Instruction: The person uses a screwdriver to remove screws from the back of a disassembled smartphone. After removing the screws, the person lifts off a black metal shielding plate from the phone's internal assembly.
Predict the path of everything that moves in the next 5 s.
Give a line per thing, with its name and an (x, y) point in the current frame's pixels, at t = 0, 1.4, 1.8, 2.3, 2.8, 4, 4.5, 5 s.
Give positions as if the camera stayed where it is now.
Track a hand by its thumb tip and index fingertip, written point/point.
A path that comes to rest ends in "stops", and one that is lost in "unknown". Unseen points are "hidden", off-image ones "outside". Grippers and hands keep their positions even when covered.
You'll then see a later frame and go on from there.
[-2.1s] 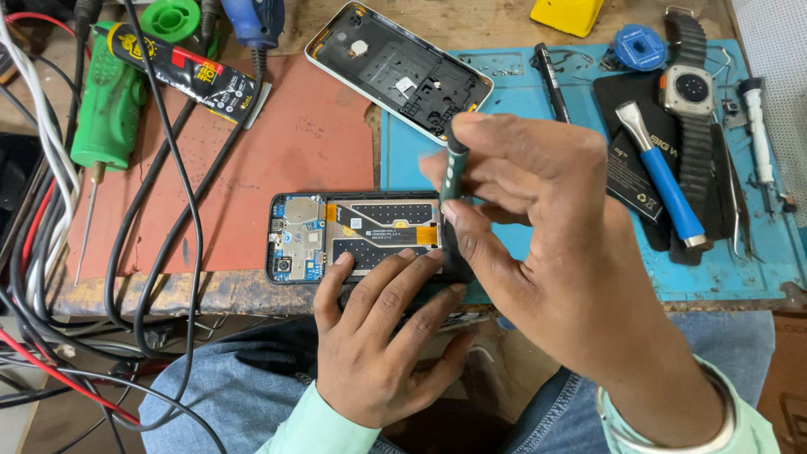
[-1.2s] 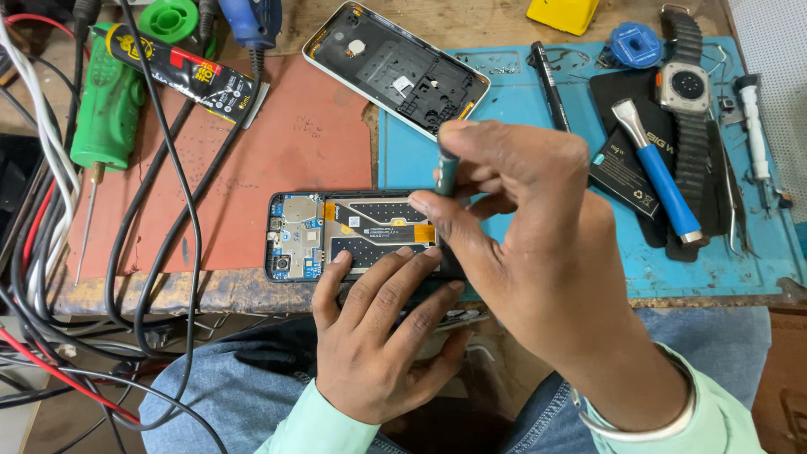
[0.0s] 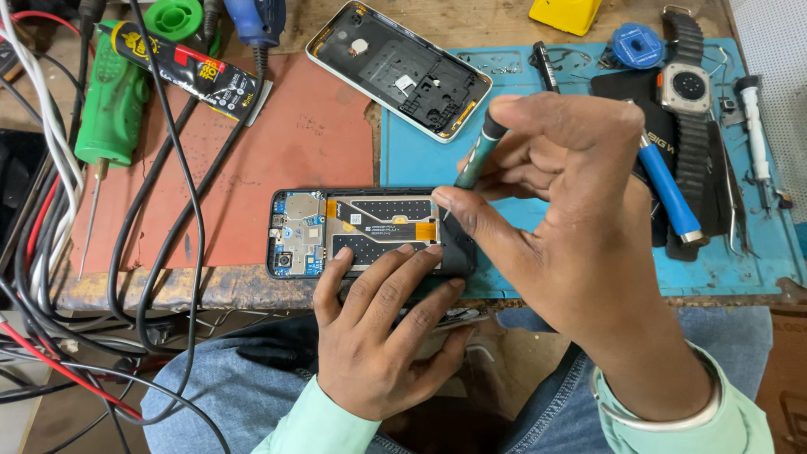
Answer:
green precision screwdriver: (477, 159) (529, 107) (540, 105) (617, 99) (536, 108) (558, 145) (559, 150) (568, 154)
small flat silver metal plate: hidden (476, 157) (457, 128) (488, 170) stops
right hand: (446, 184)/(527, 104) (515, 130)/(595, 93) (537, 118)/(622, 108) (614, 115)/(695, 81) (542, 123)/(621, 116) (561, 144)/(650, 101) (567, 145)/(655, 113) (573, 146)/(658, 110)

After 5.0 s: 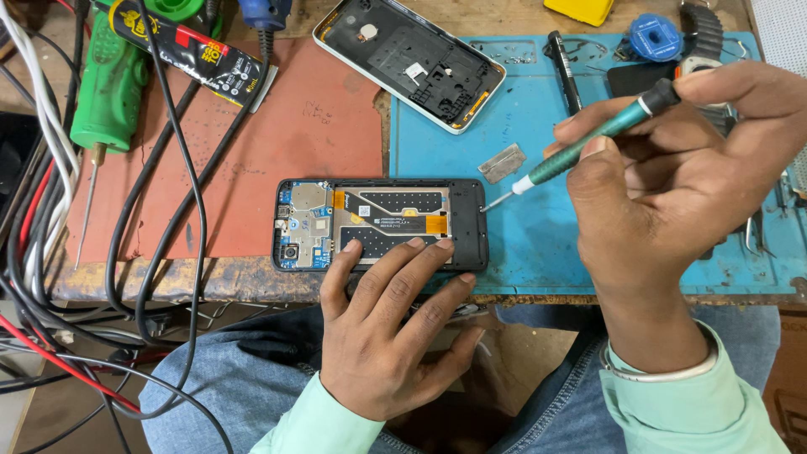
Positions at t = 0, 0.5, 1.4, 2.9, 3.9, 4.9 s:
green precision screwdriver: (583, 148) (583, 145) (580, 145) (519, 152) (503, 140) (527, 158)
right hand: (588, 139)/(678, 104) (584, 134)/(684, 104) (574, 150)/(661, 111) (502, 187)/(577, 98) (480, 194)/(530, 94) (506, 183)/(595, 92)

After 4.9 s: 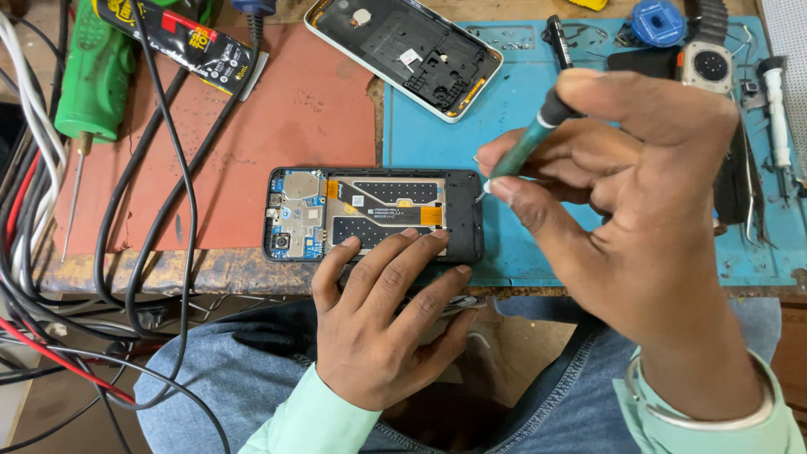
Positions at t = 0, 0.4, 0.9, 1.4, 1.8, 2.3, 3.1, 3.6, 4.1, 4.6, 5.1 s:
green precision screwdriver: (523, 146) (489, 155) (524, 130) (528, 127) (507, 131) (566, 120) (607, 77) (521, 117) (607, 68) (523, 80) (519, 86)
right hand: (503, 173)/(593, 77) (485, 184)/(547, 89) (498, 169)/(586, 73) (497, 169)/(594, 83) (482, 172)/(564, 85) (535, 150)/(651, 62) (575, 113)/(698, 22) (524, 135)/(596, 33) (589, 100)/(694, 26) (535, 93)/(590, 81) (530, 97)/(580, 81)

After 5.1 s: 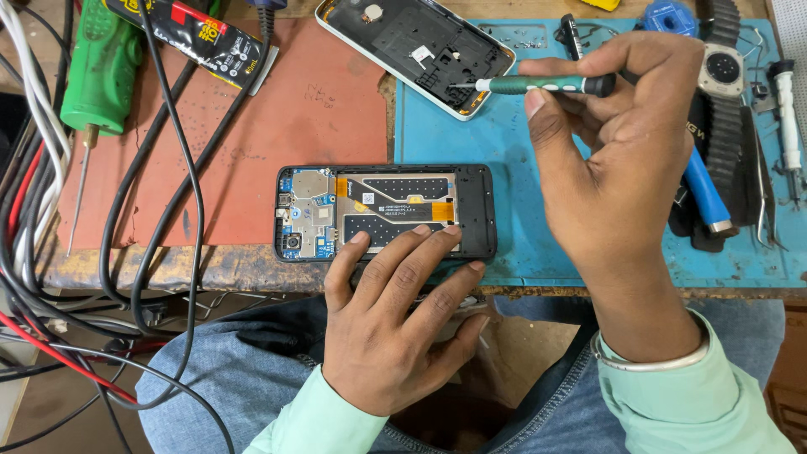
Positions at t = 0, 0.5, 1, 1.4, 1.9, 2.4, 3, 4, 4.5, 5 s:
green precision screwdriver: (532, 84) (596, 83) (598, 108) (596, 109) (598, 110) (598, 109) (547, 121) (541, 96) (523, 88) (526, 87)
right hand: (542, 96)/(594, 80) (605, 109)/(695, 50) (614, 109)/(689, 79) (607, 105)/(680, 81) (612, 113)/(688, 81) (605, 117)/(688, 83) (534, 140)/(624, 74) (506, 129)/(607, 39) (509, 122)/(594, 18) (514, 127)/(592, 27)

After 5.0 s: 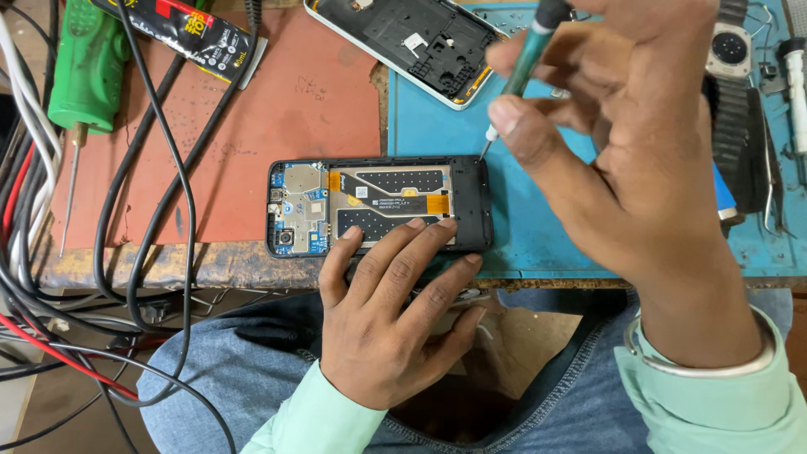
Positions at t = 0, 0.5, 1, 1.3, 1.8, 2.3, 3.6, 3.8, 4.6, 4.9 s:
green precision screwdriver: (521, 73) (525, 80) (548, 72) (540, 87) (533, 70) (507, 81) (564, 75) (591, 72) (489, 49) (487, 45)
right hand: (510, 116)/(588, 9) (525, 116)/(626, 23) (520, 104)/outside (520, 113)/(645, 34) (515, 96)/outside (511, 125)/(596, 20) (535, 109)/(651, 44) (567, 101)/(659, 72) (509, 65)/(550, 83) (508, 62)/(548, 77)

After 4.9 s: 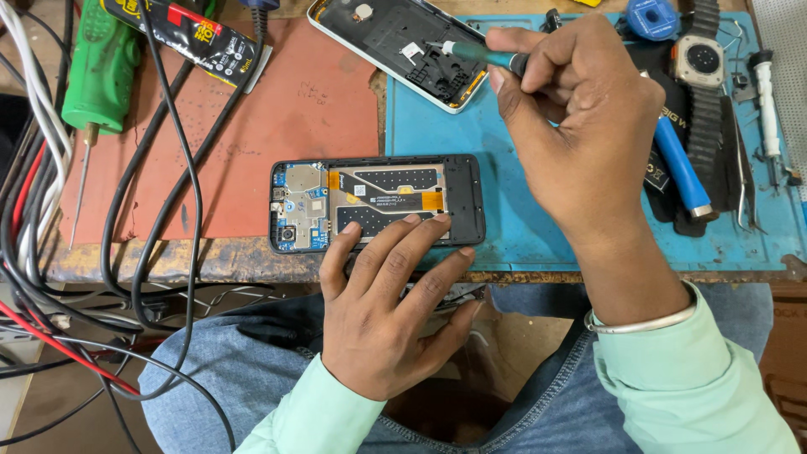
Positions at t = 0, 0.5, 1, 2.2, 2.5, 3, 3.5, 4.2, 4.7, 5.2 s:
green precision screwdriver: (479, 54) (513, 59) (578, 123) (557, 110) (553, 111) (555, 111) (556, 112) (550, 112) (558, 108) (568, 107)
left hand: (472, 305)/(466, 257) (473, 304)/(467, 255) (476, 309)/(473, 259) (475, 309)/(471, 259) (474, 310)/(470, 258) (474, 309)/(471, 259) (476, 309)/(471, 259) (508, 285)/(451, 182) (510, 288)/(443, 196) (513, 286)/(444, 189)
right hand: (499, 71)/(536, 85) (552, 71)/(603, 69) (617, 123)/(661, 109) (608, 120)/(648, 98) (599, 118)/(646, 98) (595, 120)/(647, 102) (593, 116)/(646, 101) (577, 110)/(637, 105) (604, 101)/(661, 94) (618, 107)/(667, 92)

